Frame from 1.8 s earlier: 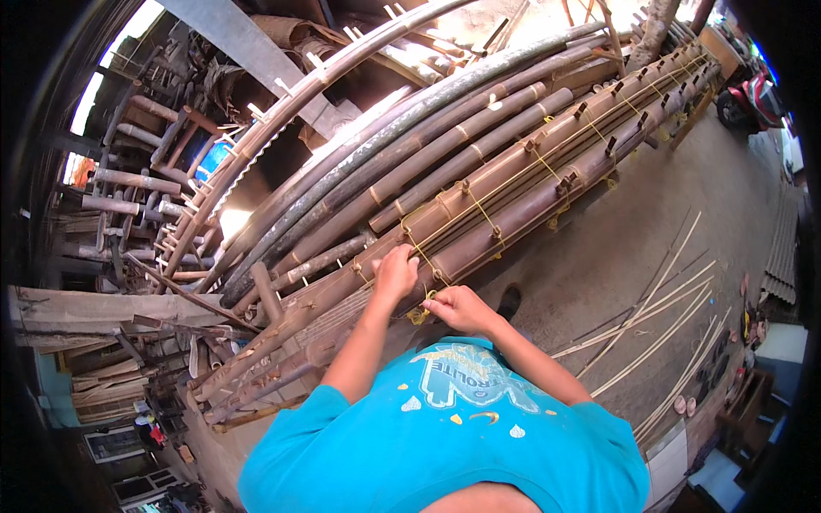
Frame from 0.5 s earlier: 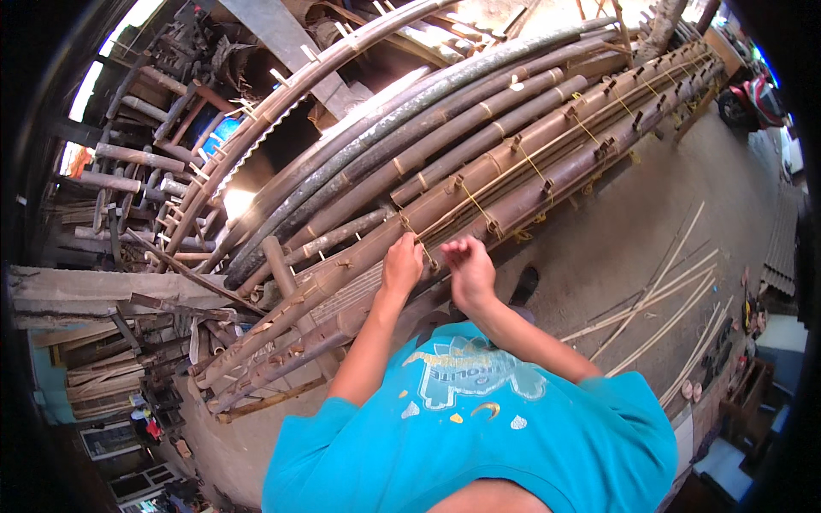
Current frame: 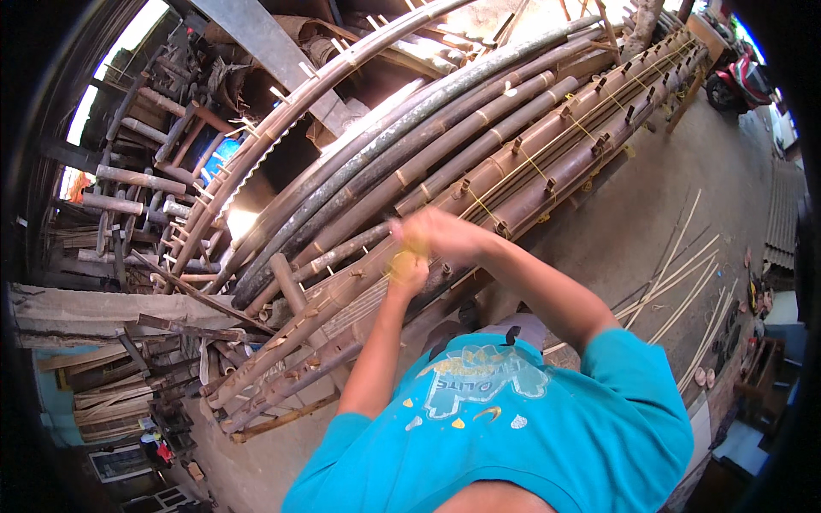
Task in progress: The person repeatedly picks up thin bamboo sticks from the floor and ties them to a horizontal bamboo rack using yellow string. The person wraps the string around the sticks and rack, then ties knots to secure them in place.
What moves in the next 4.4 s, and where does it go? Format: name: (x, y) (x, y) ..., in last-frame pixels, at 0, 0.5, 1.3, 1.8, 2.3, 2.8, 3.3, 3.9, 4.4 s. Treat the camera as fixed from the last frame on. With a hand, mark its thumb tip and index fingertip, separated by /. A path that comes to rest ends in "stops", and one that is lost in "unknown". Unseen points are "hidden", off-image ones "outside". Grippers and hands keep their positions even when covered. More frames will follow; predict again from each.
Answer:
thin bamboo stick: (654, 298) (654, 298) (654, 298) (654, 298) (636, 308) (677, 286) (746, 198) (660, 83) (605, 91)
yellow string: (408, 260) (427, 257) hidden hidden hidden hidden hidden hidden hidden
left hand: (426, 247)/(429, 247) (385, 184)/(383, 185) unknown
right hand: (394, 235)/(406, 259) (440, 323)/(452, 324) (589, 298)/(587, 292) (636, 310)/(632, 310) (613, 316)/(612, 323) (648, 306)/(645, 308) (742, 214)/(738, 213) (649, 90)/(644, 88) (681, 120)/(682, 121)

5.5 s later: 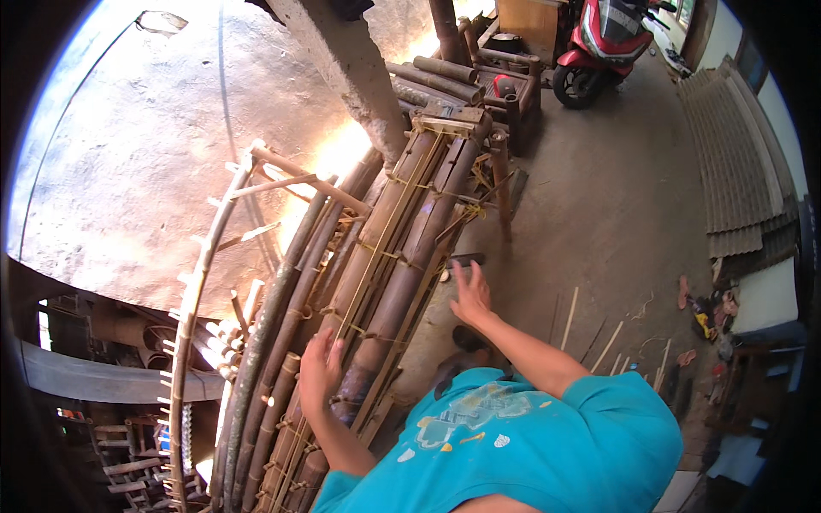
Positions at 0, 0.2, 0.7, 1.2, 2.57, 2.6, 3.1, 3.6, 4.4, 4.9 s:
thin bamboo stick: (321, 378) (321, 378) (354, 324) (354, 338) (345, 391) stops
yellow string: (417, 186) (417, 186) (417, 186) (349, 204) (415, 179) stops
yellow string: hidden hidden (441, 132) (441, 132) (464, 139) (502, 128) (396, 104) (440, 139) (428, 126) (428, 126)
yellow string: (385, 253) (385, 253) (385, 253) (385, 253) (385, 253) (385, 253) (385, 253) (358, 246) (317, 237) (398, 258)
left hand: (340, 343)/(330, 331) (387, 254)/(379, 245) (415, 199)/(412, 204) (419, 204)/(409, 206) (447, 150)/(441, 153) (448, 151)/(441, 153) (442, 155)/(443, 163) (395, 137)/(392, 145) (387, 255)/(390, 260) (371, 240)/(376, 243)
right hand: (453, 300)/(459, 266) (455, 302)/(458, 299) (465, 250)/(469, 254) (369, 197)/(372, 215) (497, 145)/(491, 145) (497, 140)/(491, 139) (420, 114)/(427, 132) (488, 174)/(498, 178) (324, 235)/(332, 242) (417, 295)/(434, 299)

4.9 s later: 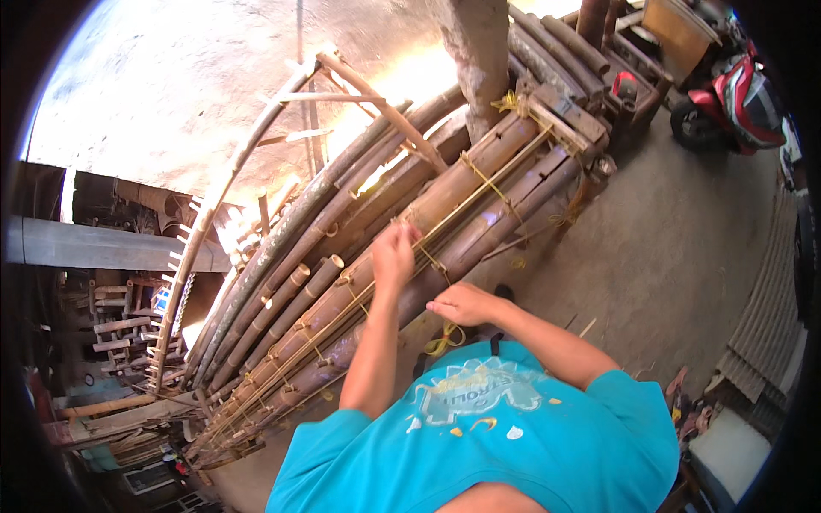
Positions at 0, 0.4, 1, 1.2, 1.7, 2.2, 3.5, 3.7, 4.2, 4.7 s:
yellow string: (430, 260) (417, 244) (417, 244) (417, 244) (417, 244) (417, 244) (417, 244) hidden hidden hidden
yellow string: (358, 299) (358, 299) (293, 291) (284, 293) (366, 317) (354, 305) (354, 305) (354, 305) (354, 305) hidden
yellow string: hidden hidden (305, 353) (305, 353) (313, 348) (321, 344) (315, 342) stops
yellow string: hidden hidden hidden hidden hidden (280, 378) (280, 378) (239, 385) (286, 379) (295, 357)
left hand: (409, 227)/(414, 228) (369, 200)/(368, 198) (363, 291)/(369, 285) (360, 294)/(365, 290) (333, 247)/(336, 244) (323, 330)/(315, 319) (287, 362)/(288, 356) (292, 366)/(289, 354) (284, 359)/(289, 356) (266, 324)/(270, 317)
right hand: (435, 306)/(451, 312) (417, 341)/(414, 330) (325, 263)/(347, 251) (324, 338)/(331, 335) (419, 354)/(421, 345) (281, 348)/(279, 355) (319, 382)/(313, 382) (245, 390)/(251, 387) (295, 416)/(312, 417) (295, 427)/(294, 418)

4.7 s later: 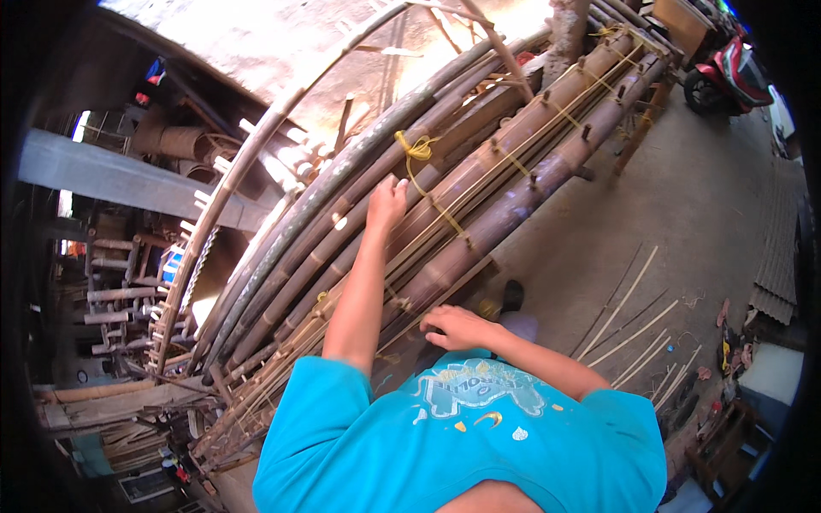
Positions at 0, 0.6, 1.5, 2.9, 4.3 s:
yellow string: (391, 292) (386, 264) (388, 278) stops
yellow string: hidden (301, 362) (301, 362) (327, 354) (332, 334)
left hand: (399, 182)/(396, 182) (385, 268)/(389, 262) (331, 247)/(327, 241) (315, 271)/(322, 275) (275, 349)/(282, 346)
right hand: (432, 336)/(427, 324) (356, 242)/(375, 243) (374, 379)/(375, 370) (449, 321)/(440, 321) (311, 414)/(324, 416)

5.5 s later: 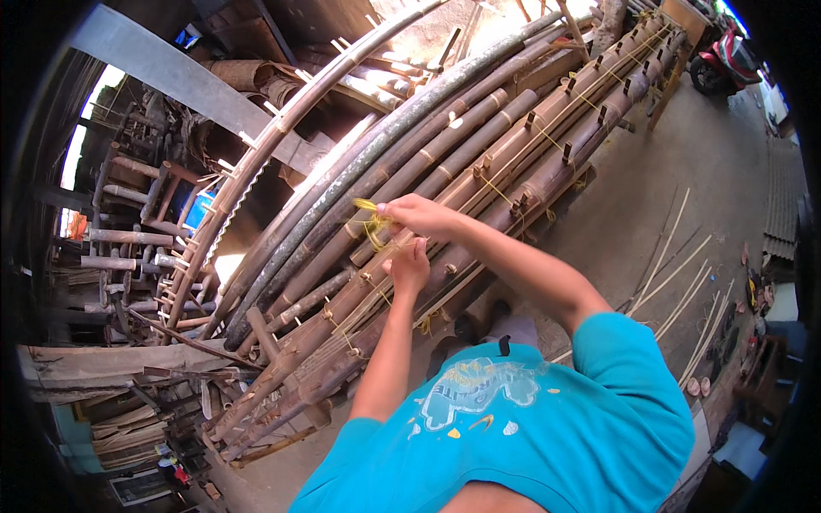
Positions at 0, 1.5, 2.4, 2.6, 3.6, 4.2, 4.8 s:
thin bamboo stick with a dark side: (641, 276) (641, 276) (641, 276) (641, 276) (641, 276) (641, 276) (595, 308)
yellow string: (382, 295) (337, 289) (385, 295) (385, 297) (385, 297) hidden hidden
yellow string: (376, 224) (430, 252) (430, 252) (430, 252) (430, 252) hidden hidden
left hand: (421, 245)/(423, 244) (377, 288)/(379, 285) (339, 254)/(341, 254) (327, 305)/(326, 301) (302, 282)/(314, 282) (527, 261)/(526, 253) (595, 357)/(596, 349)
right hand: (379, 207)/(391, 230) (330, 264)/(347, 282) (449, 318)/(430, 324) (391, 350)/(380, 365) (358, 385)/(374, 383) (555, 318)/(552, 317) (607, 333)/(610, 335)

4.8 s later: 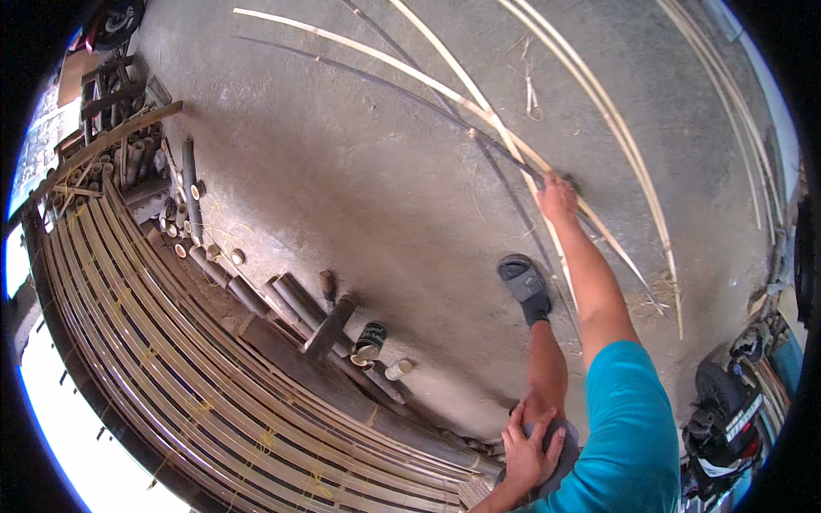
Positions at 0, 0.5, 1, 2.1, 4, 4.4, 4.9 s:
thin bamboo stick with a dark side: (494, 145) (366, 249) hidden (159, 444) (79, 361) (92, 362) (92, 362)
yellow string: hidden hidden hidden hidden (46, 321) (39, 290) (46, 297)
left hand: (563, 431)/(555, 409) (548, 438)/(540, 413) outside outside (42, 292)/(45, 289) (46, 315)/(47, 307) (39, 250)/(43, 253)
right hand: (546, 187)/(549, 176) (506, 260)/(507, 260) unknown

